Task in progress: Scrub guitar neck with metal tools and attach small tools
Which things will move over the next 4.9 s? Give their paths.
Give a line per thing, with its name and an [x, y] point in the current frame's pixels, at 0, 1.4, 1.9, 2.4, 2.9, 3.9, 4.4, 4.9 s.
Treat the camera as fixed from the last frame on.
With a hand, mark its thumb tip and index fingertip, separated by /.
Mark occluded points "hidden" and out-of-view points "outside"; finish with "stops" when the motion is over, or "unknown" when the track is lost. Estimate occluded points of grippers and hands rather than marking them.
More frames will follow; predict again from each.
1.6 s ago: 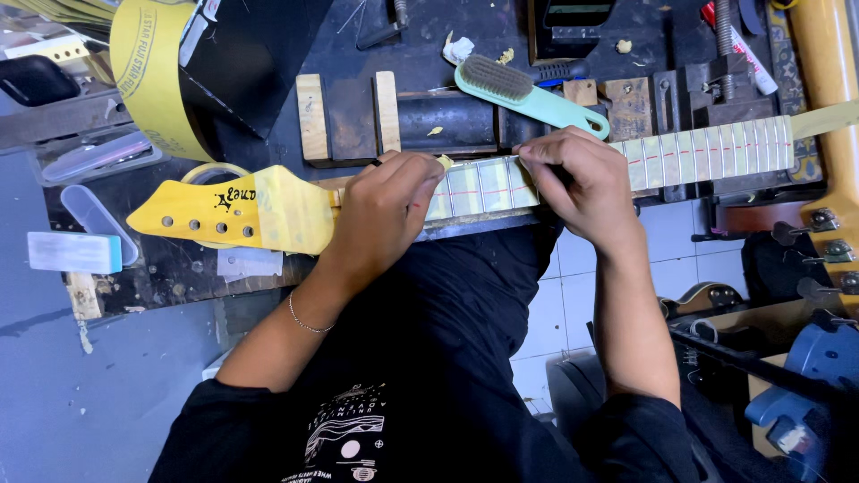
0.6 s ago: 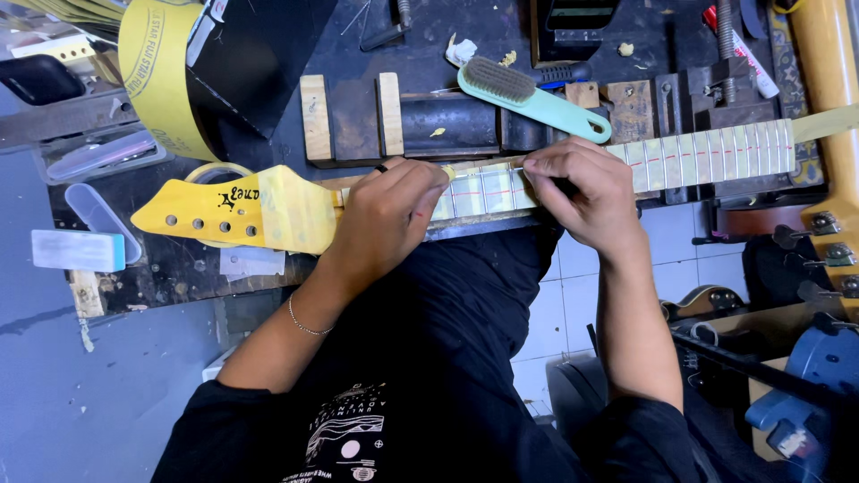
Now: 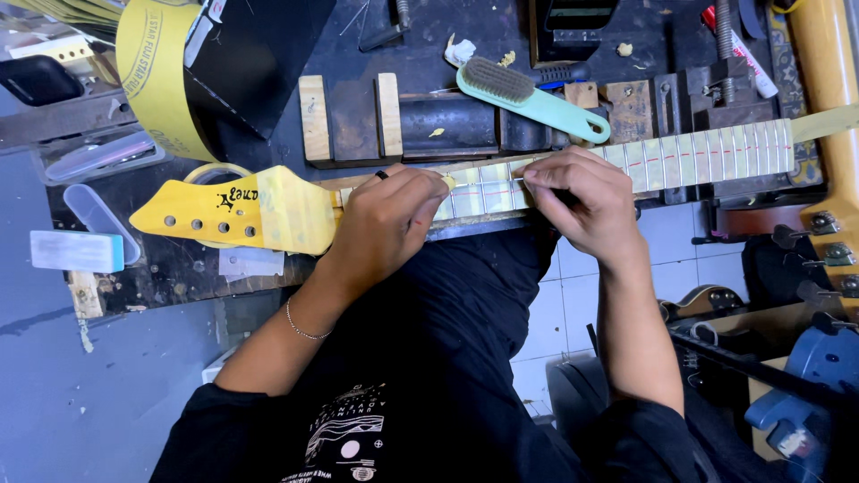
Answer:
metal fret file with red handle: hidden hidden hidden hidden hidden [564, 238] [513, 266] [501, 255]
left hand: [435, 195]/[444, 200] [438, 205]/[446, 214] [437, 206]/[442, 216] [442, 209]/[441, 220] [439, 208]/[441, 218] [350, 138]/[388, 144] [464, 223]/[471, 194] [456, 214]/[471, 200]
right hand: [529, 177]/[526, 182] [525, 184]/[525, 191] [527, 183]/[527, 190] [527, 189]/[529, 196] [532, 196]/[532, 196] [593, 265]/[573, 237] [514, 333]/[524, 285] [502, 332]/[510, 278]

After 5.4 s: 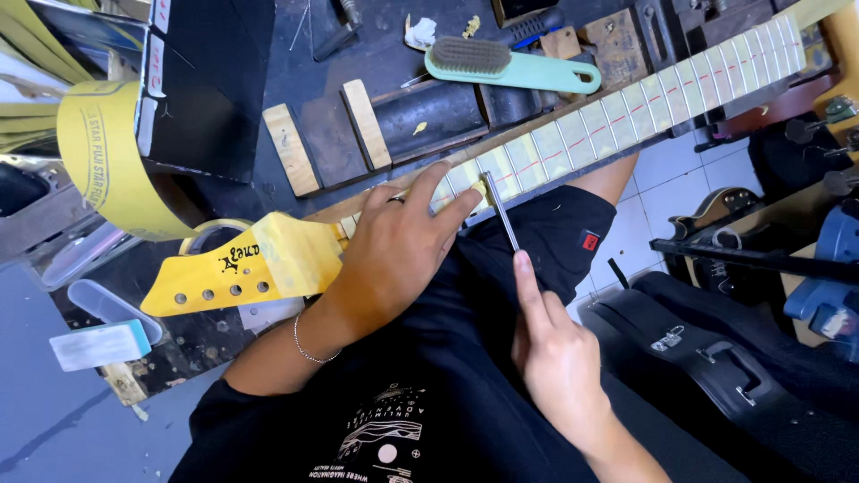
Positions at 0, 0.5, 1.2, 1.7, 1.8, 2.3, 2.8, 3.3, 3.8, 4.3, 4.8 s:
metal fret file with red handle: [511, 235] [512, 237] [516, 221] [489, 179] [487, 167] [514, 236] [490, 144] [510, 228] [490, 138] [509, 228] [507, 145]
right hand: [536, 317]/[525, 257] [531, 315]/[523, 259] [532, 295]/[531, 246] [513, 271]/[507, 215] [513, 256]/[504, 196] [528, 307]/[528, 261] [500, 228]/[502, 171] [524, 303]/[521, 253] [503, 222]/[502, 163] [524, 302]/[520, 252] [511, 226]/[516, 170]

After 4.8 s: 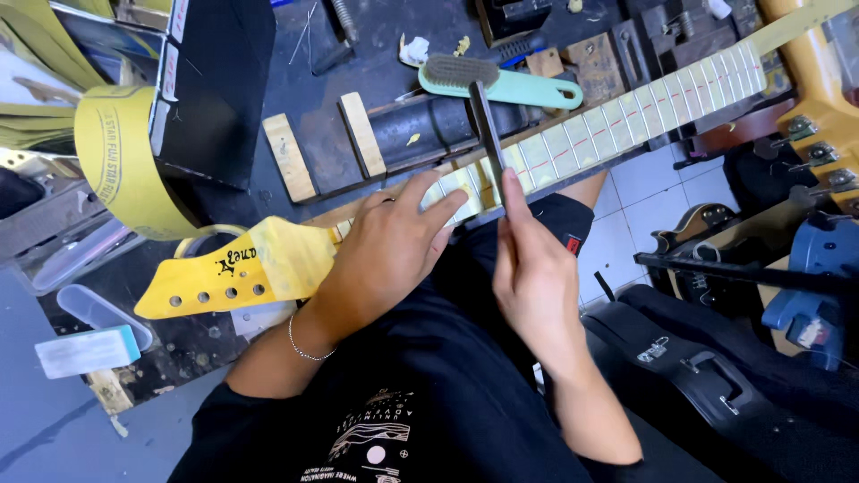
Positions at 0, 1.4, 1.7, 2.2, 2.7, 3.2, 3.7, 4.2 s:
metal fret file with red handle: [497, 150] [505, 158] [499, 222] [471, 158] [504, 233] [474, 163] [567, 267] [583, 174]
left hand: [446, 224]/[463, 192] [448, 226]/[465, 199] [449, 225]/[465, 199] [440, 225]/[457, 194] [441, 229]/[462, 198] [442, 228]/[462, 198] [444, 227]/[461, 167] [455, 224]/[457, 145]
right hand: [501, 227]/[505, 174] [511, 241]/[516, 187] [510, 295]/[511, 244] [489, 239]/[485, 184] [515, 304]/[515, 255] [497, 250]/[489, 191] [586, 306]/[586, 262] [591, 179]/[588, 169]

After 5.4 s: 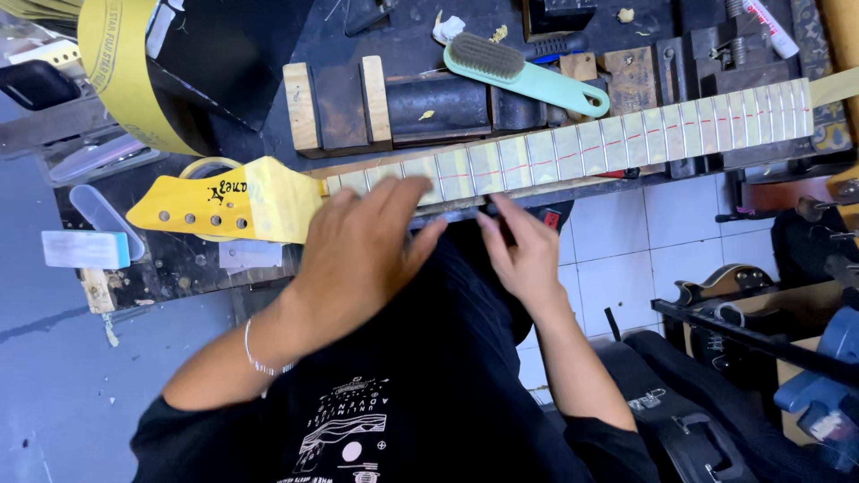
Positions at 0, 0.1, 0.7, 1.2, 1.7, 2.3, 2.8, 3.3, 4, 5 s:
flat metal fret rocker plate: [454, 215] [433, 217] [406, 217] [425, 247] [467, 142] [451, 146] [460, 138] [458, 140] [462, 143] [462, 151]
left hand: [430, 228]/[428, 177] [422, 263]/[421, 237] [394, 228]/[391, 220] [372, 207]/[395, 189] [435, 162]/[445, 147] [417, 143]/[405, 114] [422, 153]/[425, 149] [420, 160]/[429, 156] [417, 161]/[425, 166] [419, 168]/[425, 173]
right hand: [491, 212]/[486, 195] [456, 215]/[468, 198] [436, 203]/[439, 213] [431, 277]/[432, 237] [501, 147]/[496, 136] [496, 168]/[497, 131] [507, 137]/[503, 123] [510, 140]/[504, 132] [513, 139]/[511, 141] [511, 146]/[510, 147]

